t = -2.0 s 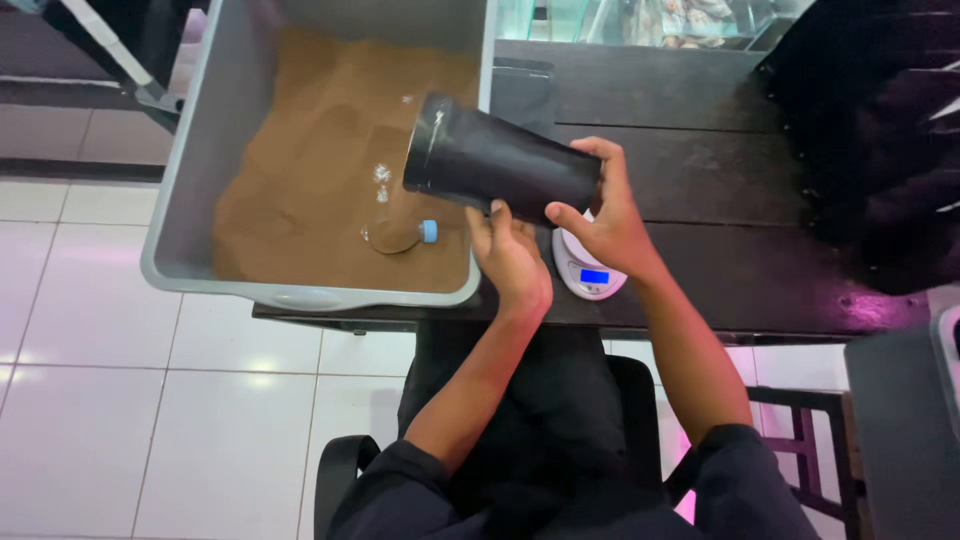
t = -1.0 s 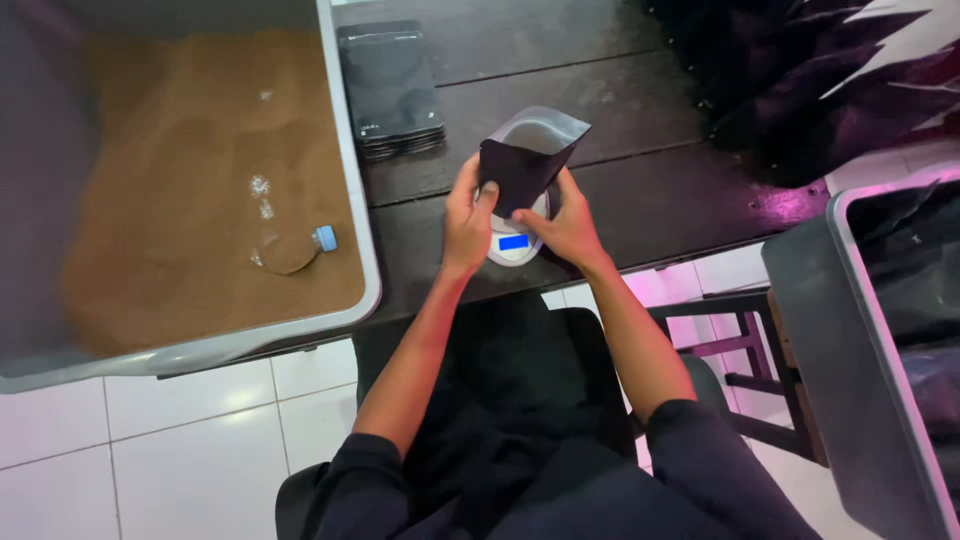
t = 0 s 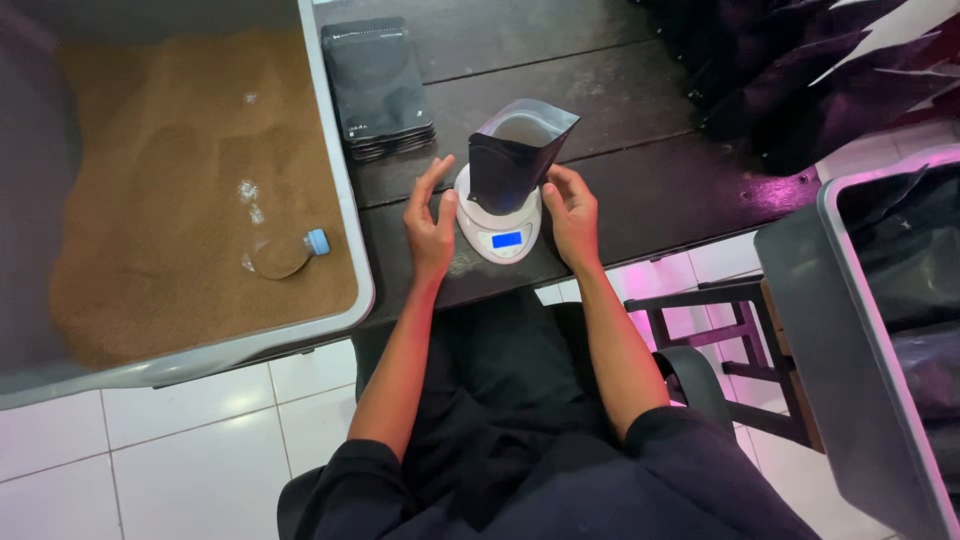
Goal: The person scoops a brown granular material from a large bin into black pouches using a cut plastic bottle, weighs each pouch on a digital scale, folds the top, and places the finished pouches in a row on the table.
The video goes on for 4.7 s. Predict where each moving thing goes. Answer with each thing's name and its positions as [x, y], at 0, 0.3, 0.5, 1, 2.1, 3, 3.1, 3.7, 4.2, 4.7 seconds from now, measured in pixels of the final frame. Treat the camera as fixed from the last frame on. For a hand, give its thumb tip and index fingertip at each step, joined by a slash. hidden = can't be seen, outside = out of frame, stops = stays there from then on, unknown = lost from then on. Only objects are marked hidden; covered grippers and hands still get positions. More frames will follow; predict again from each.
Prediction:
black stand-up pouch with brown granules: [514, 159] [517, 158] [514, 152] [413, 141] [387, 161] [519, 171] stops
left hand: [453, 191]/[448, 161] [484, 182]/[480, 170] [478, 174]/[482, 177] [404, 179]/[388, 158] [392, 200]/[377, 177] [480, 192]/[486, 167] [478, 193]/[475, 161] [429, 200]/[433, 175] [437, 200]/[435, 174] [444, 199]/[439, 175]
right hand: [547, 184]/[546, 166] [541, 182]/[540, 179] [546, 177]/[542, 182] [461, 208]/[513, 121] [440, 209]/[454, 136] [503, 221]/[532, 166] [521, 212]/[536, 160] [562, 193]/[556, 170] [552, 194]/[552, 172] [550, 194]/[549, 178]

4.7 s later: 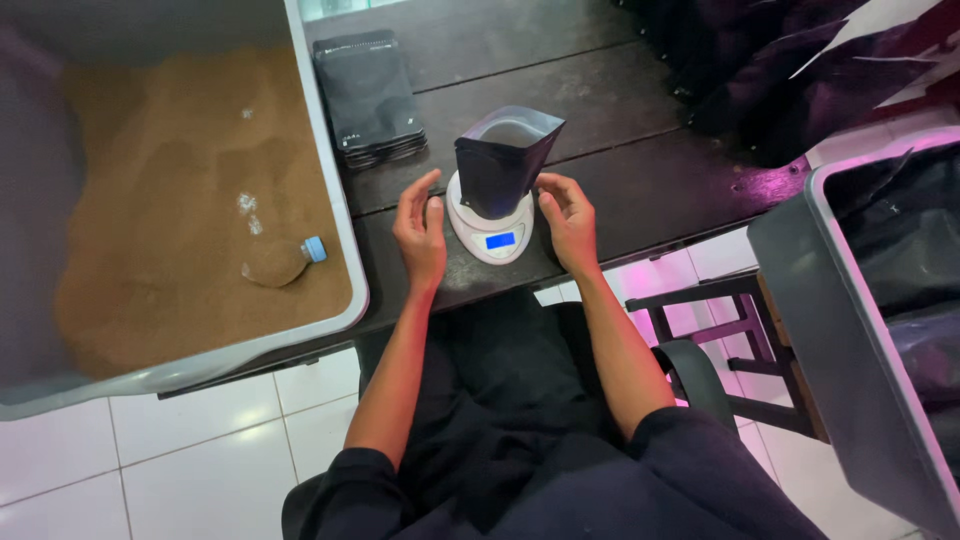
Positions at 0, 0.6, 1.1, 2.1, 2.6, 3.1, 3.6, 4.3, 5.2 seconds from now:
black stand-up pouch with brown granules: [502, 164] [540, 162] [610, 189] [612, 203] [610, 205] [608, 209] [607, 207] [605, 208] [599, 207]
left hand: [438, 199]/[432, 175] [501, 165]/[506, 159] [577, 204]/[584, 168] [615, 204]/[609, 198] [620, 195]/[619, 184] [620, 190]/[622, 179] [607, 185]/[611, 175] [602, 182]/[603, 165] [583, 181]/[585, 177]
right hand: [542, 191]/[541, 175] [575, 174]/[573, 179] [632, 217]/[644, 197] [612, 196]/[624, 193] [619, 191]/[626, 187] [619, 189]/[626, 189] [626, 193]/[630, 189] [624, 190]/[635, 183] [600, 200]/[614, 188]

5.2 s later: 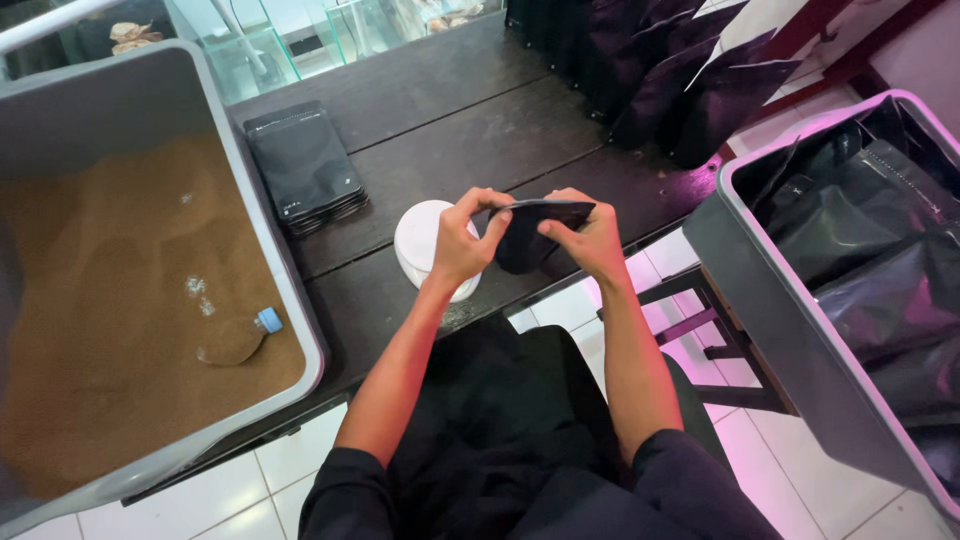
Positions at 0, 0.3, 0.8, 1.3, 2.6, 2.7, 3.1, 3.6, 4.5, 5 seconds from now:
left hand: [509, 209]/[510, 205] [508, 208]/[510, 203] [520, 212]/[520, 206] [522, 212]/[523, 206] [529, 214]/[530, 208] [528, 214]/[529, 210] [533, 216]/[534, 209] [535, 215]/[534, 212] [520, 215]/[519, 211] [517, 213]/[516, 208]
right hand: [531, 224]/[542, 210] [529, 213]/[539, 209] [530, 213]/[538, 212] [529, 218]/[538, 213] [536, 211]/[541, 212] [533, 211]/[539, 212] [533, 213]/[537, 213] [535, 214]/[539, 211] [559, 211]/[566, 214] [577, 207]/[583, 217]

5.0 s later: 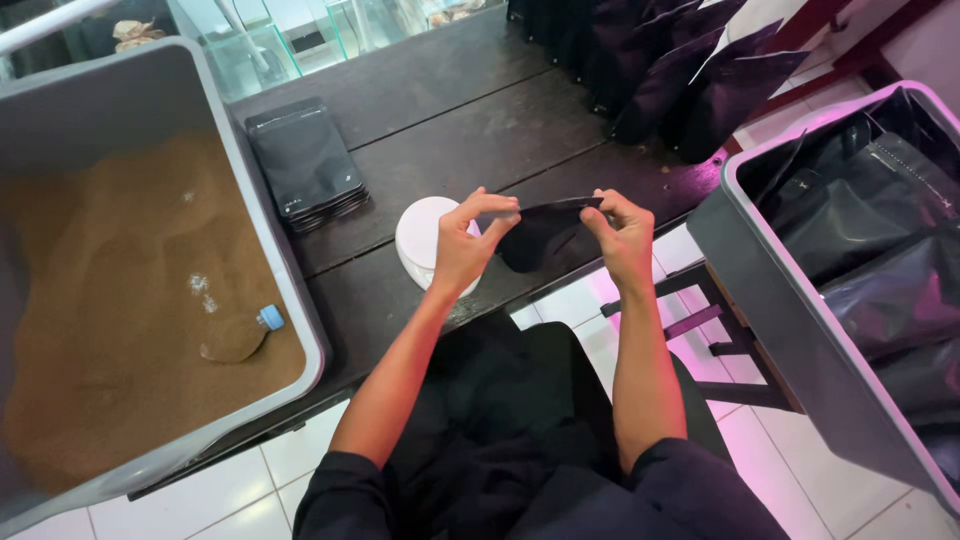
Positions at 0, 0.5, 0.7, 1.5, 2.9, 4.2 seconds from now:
black stand-up pouch with brown granules: [540, 229] [543, 229] [543, 238] [670, 123] [706, 116] [706, 116]
left hand: [519, 213]/[518, 208] [520, 213]/[518, 202] [541, 246]/[527, 201] [655, 151]/[655, 104] [619, 171]/[610, 146] [370, 241]/[360, 230]
right hand: [580, 206]/[586, 217] [546, 243]/[565, 194] [533, 272]/[540, 225] [638, 156]/[686, 113] [631, 171]/[643, 160] [332, 190]/[325, 180]

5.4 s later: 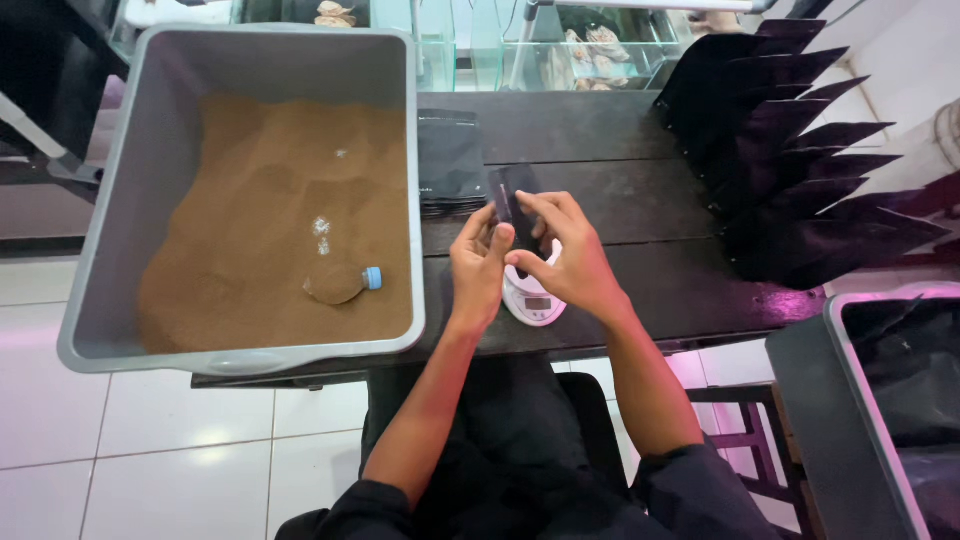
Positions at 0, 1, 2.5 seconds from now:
flat empty black pouch: [513, 218] [488, 209] [504, 189]
left hand: [508, 223]/[503, 201] [525, 236]/[513, 207] [548, 244]/[546, 188]
right hand: [506, 254]/[518, 196] [542, 236]/[532, 217] [570, 259]/[553, 251]

